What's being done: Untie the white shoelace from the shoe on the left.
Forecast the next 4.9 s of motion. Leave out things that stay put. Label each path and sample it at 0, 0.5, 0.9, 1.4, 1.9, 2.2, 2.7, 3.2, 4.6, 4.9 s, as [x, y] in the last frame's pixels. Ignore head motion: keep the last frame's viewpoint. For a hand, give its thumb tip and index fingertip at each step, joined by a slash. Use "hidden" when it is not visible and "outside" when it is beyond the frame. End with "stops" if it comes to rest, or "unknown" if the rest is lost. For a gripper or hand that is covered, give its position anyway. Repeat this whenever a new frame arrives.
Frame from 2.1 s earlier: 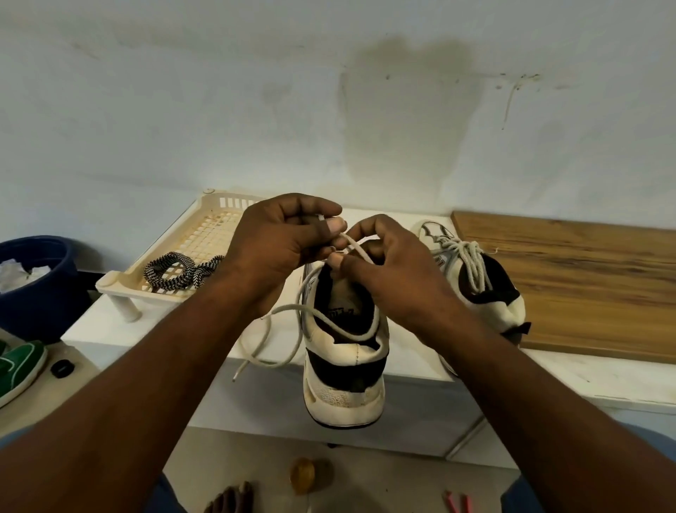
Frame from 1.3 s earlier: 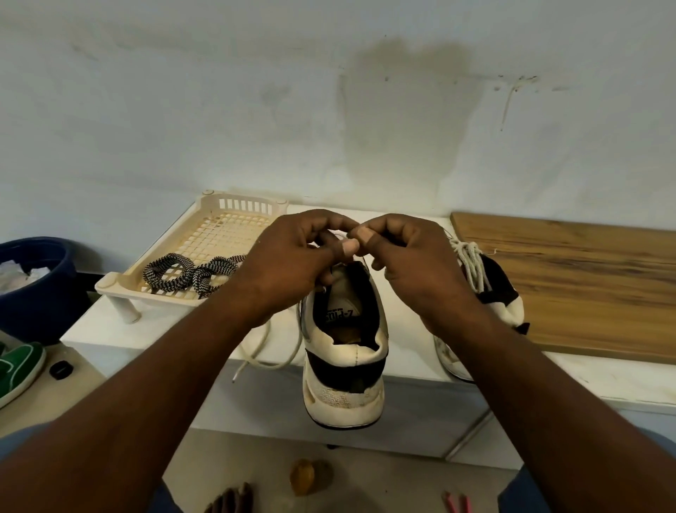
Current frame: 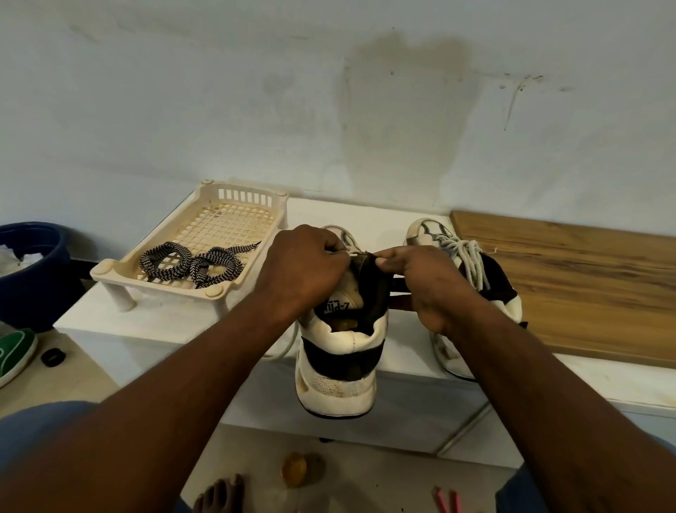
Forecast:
white and black sneaker: [341, 320] [342, 321] [341, 322] [334, 331] [327, 332] stops
white shoelace: [344, 243] [350, 244] [348, 242] [353, 255] [350, 255] [350, 258] [355, 256] [353, 257] [359, 250] [350, 251]
left hand: [341, 249]/[349, 255] [350, 250]/[356, 251] [350, 251]/[352, 256] [349, 260]/[348, 257] [342, 258]/[322, 244] [345, 256]/[315, 263] [340, 258]/[315, 259] [338, 260]/[320, 263] [327, 209]/[333, 213] [343, 230]/[347, 232]
right hand: [381, 264]/[366, 263] [382, 263]/[367, 261] [374, 254]/[363, 259] [372, 265]/[360, 266] [382, 244]/[376, 240] [375, 254]/[381, 279] [407, 216]/[403, 228] [365, 248]/[372, 277] [391, 244]/[397, 238] [363, 239]/[363, 235]

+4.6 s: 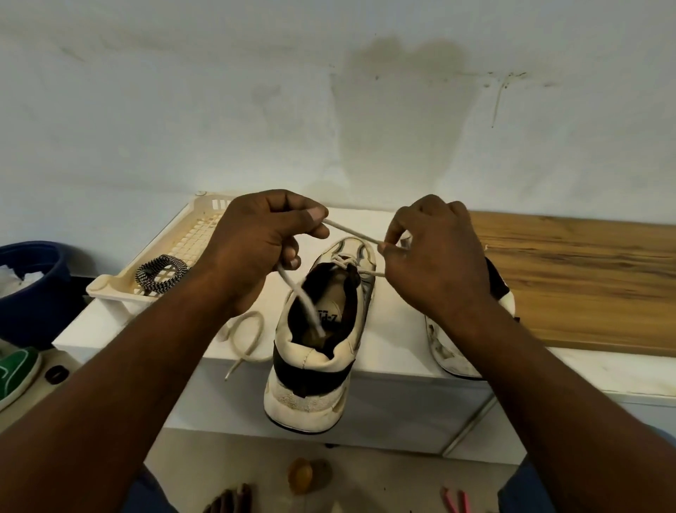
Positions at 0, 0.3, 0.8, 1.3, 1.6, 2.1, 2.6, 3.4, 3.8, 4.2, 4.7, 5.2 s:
white and black sneaker: [320, 334] [320, 334] [320, 334] [320, 334] [318, 335] [317, 338] [318, 338] [330, 327] stops
white shoelace: [349, 254] [339, 255] [346, 254] [344, 254] [342, 255] [325, 259] [248, 339] [329, 258] [317, 256] [328, 256] [323, 263] [315, 260]
left hand: [313, 215]/[320, 219] [330, 235]/[335, 236] [328, 240]/[336, 241] [320, 242]/[332, 240] [326, 259]/[317, 261] [302, 266]/[305, 270] [309, 259]/[311, 267] [247, 205]/[255, 208] [277, 199]/[290, 222] [317, 269]/[307, 272] [297, 265]/[298, 273] [299, 221]/[306, 219]
right hand: [381, 246]/[386, 240] [351, 243]/[351, 239] [357, 241]/[359, 238] [358, 243]/[351, 234] [372, 241]/[356, 245] [336, 256]/[330, 256] [321, 259]/[320, 261] [357, 269]/[356, 245] [350, 265]/[357, 244] [352, 263]/[356, 250] [348, 261]/[352, 253] [339, 257]/[353, 249]

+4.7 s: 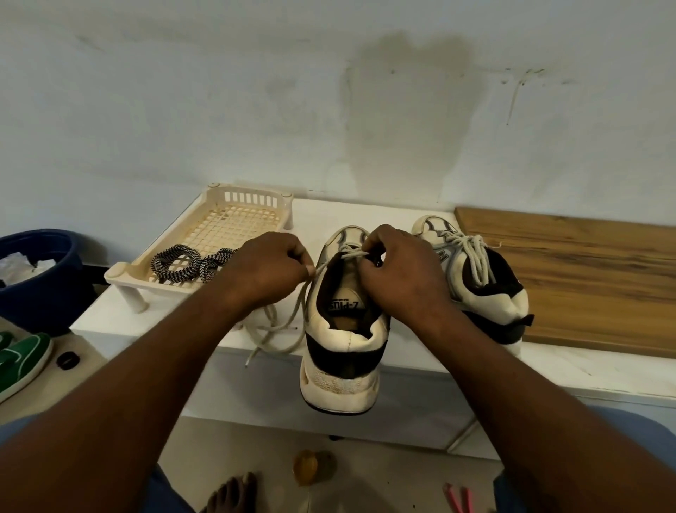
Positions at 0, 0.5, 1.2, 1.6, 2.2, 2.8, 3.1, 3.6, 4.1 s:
white shoelace: [336, 256] [329, 252] [331, 262] [340, 243] [358, 237] [351, 245] [353, 243] [350, 252] [358, 258]
left hand: [310, 257]/[311, 265] [315, 213]/[322, 211] [325, 210]/[338, 193] [294, 236]/[311, 210] [352, 235]/[353, 223] [339, 224]/[339, 233] [346, 241]/[354, 237] [361, 249]/[362, 251] [364, 254]/[358, 253]
right hand: [361, 255]/[365, 246] [353, 250]/[366, 242] [358, 218]/[361, 214] [384, 208]/[379, 209] [368, 224]/[367, 224] [354, 254]/[370, 249] [377, 265]/[377, 267] stops

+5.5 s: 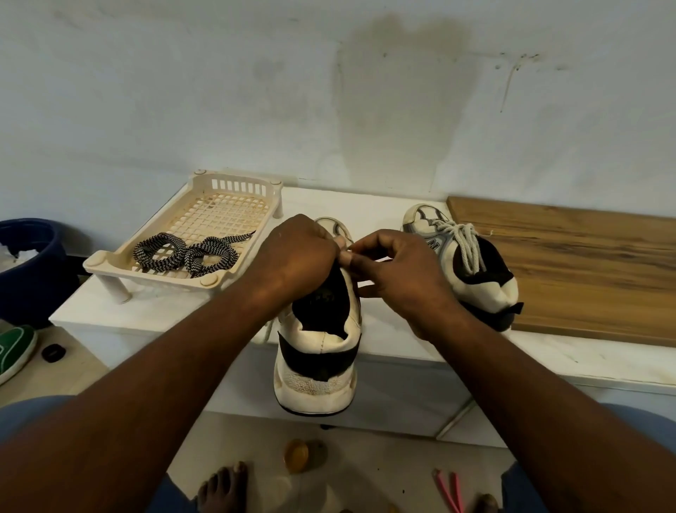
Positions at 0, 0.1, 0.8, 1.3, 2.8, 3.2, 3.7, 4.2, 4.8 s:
white and black sneaker: [320, 319] [321, 320] [339, 304] [330, 312] [332, 311] stops
white shoelace: [341, 239] [343, 238] [349, 232] [363, 241] [369, 244] [380, 243] [363, 243] [366, 238] [358, 239]
left hand: [343, 235]/[340, 260] [340, 241]/[341, 261] [325, 236]/[334, 219] [342, 246]/[331, 240] [332, 241]/[334, 235] [333, 241]/[331, 237] [336, 242]/[332, 241] [333, 243]/[336, 236] [328, 232]/[328, 251]
right hand: [346, 256]/[351, 255] [355, 251]/[354, 254] [396, 202]/[385, 206] [386, 237]/[390, 252] [382, 252]/[391, 274] [444, 197]/[438, 213] [381, 253]/[379, 260] [390, 221]/[385, 246] [377, 249]/[372, 248]

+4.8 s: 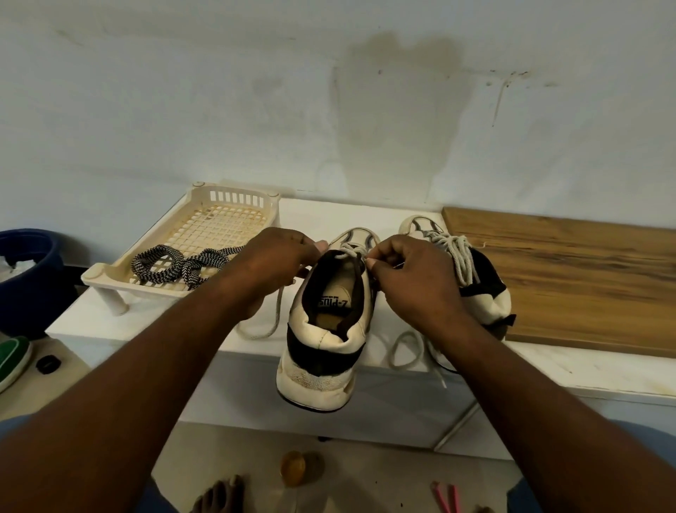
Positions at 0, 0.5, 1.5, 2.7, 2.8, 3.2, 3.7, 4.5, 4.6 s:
white shoelace: [353, 251] [349, 251] [357, 250] [348, 244] [353, 242] [353, 244] [353, 247] [338, 243] [337, 243]
left hand: [324, 244]/[323, 262] [312, 243]/[320, 250] [332, 206]/[337, 217] [317, 227]/[328, 230] [315, 230]/[326, 232] [324, 231]/[328, 232] [332, 245]/[327, 245] [321, 262]/[326, 260] [324, 263]/[328, 260]
right hand: [372, 261]/[366, 259] [377, 269]/[358, 259] [385, 231]/[361, 221] [360, 233]/[360, 228] [379, 233]/[381, 233] [371, 232]/[370, 234] [367, 237]/[360, 238] [335, 253]/[334, 257] [336, 253]/[337, 257]

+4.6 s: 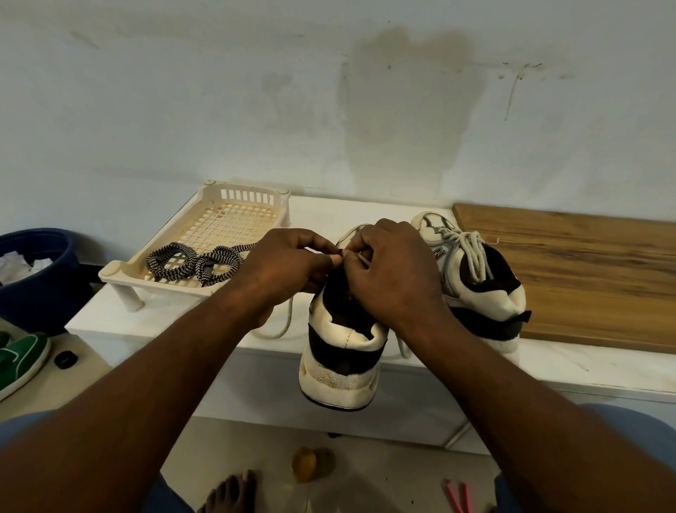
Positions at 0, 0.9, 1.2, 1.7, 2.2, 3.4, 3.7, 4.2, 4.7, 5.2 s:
white shoelace: [348, 239] [345, 238] [352, 251] [356, 254] [353, 251] [334, 246] [335, 253] [349, 238] [362, 244] [367, 256]
left hand: [335, 260]/[339, 256] [336, 253]/[340, 255] [327, 242]/[334, 247] [333, 251]/[330, 265] [342, 256]/[325, 255] [316, 190]/[341, 174] [341, 211]/[348, 198] [320, 232]/[342, 202] [352, 234]/[356, 238] [366, 248]/[366, 252]
right hand: [347, 250]/[348, 253] [352, 258]/[349, 249] [357, 267]/[355, 235] [365, 264]/[368, 245] [367, 258]/[368, 243] [356, 232]/[371, 226] [343, 219]/[362, 220] [377, 215]/[379, 216] [372, 246]/[385, 245] [387, 270]/[383, 271]

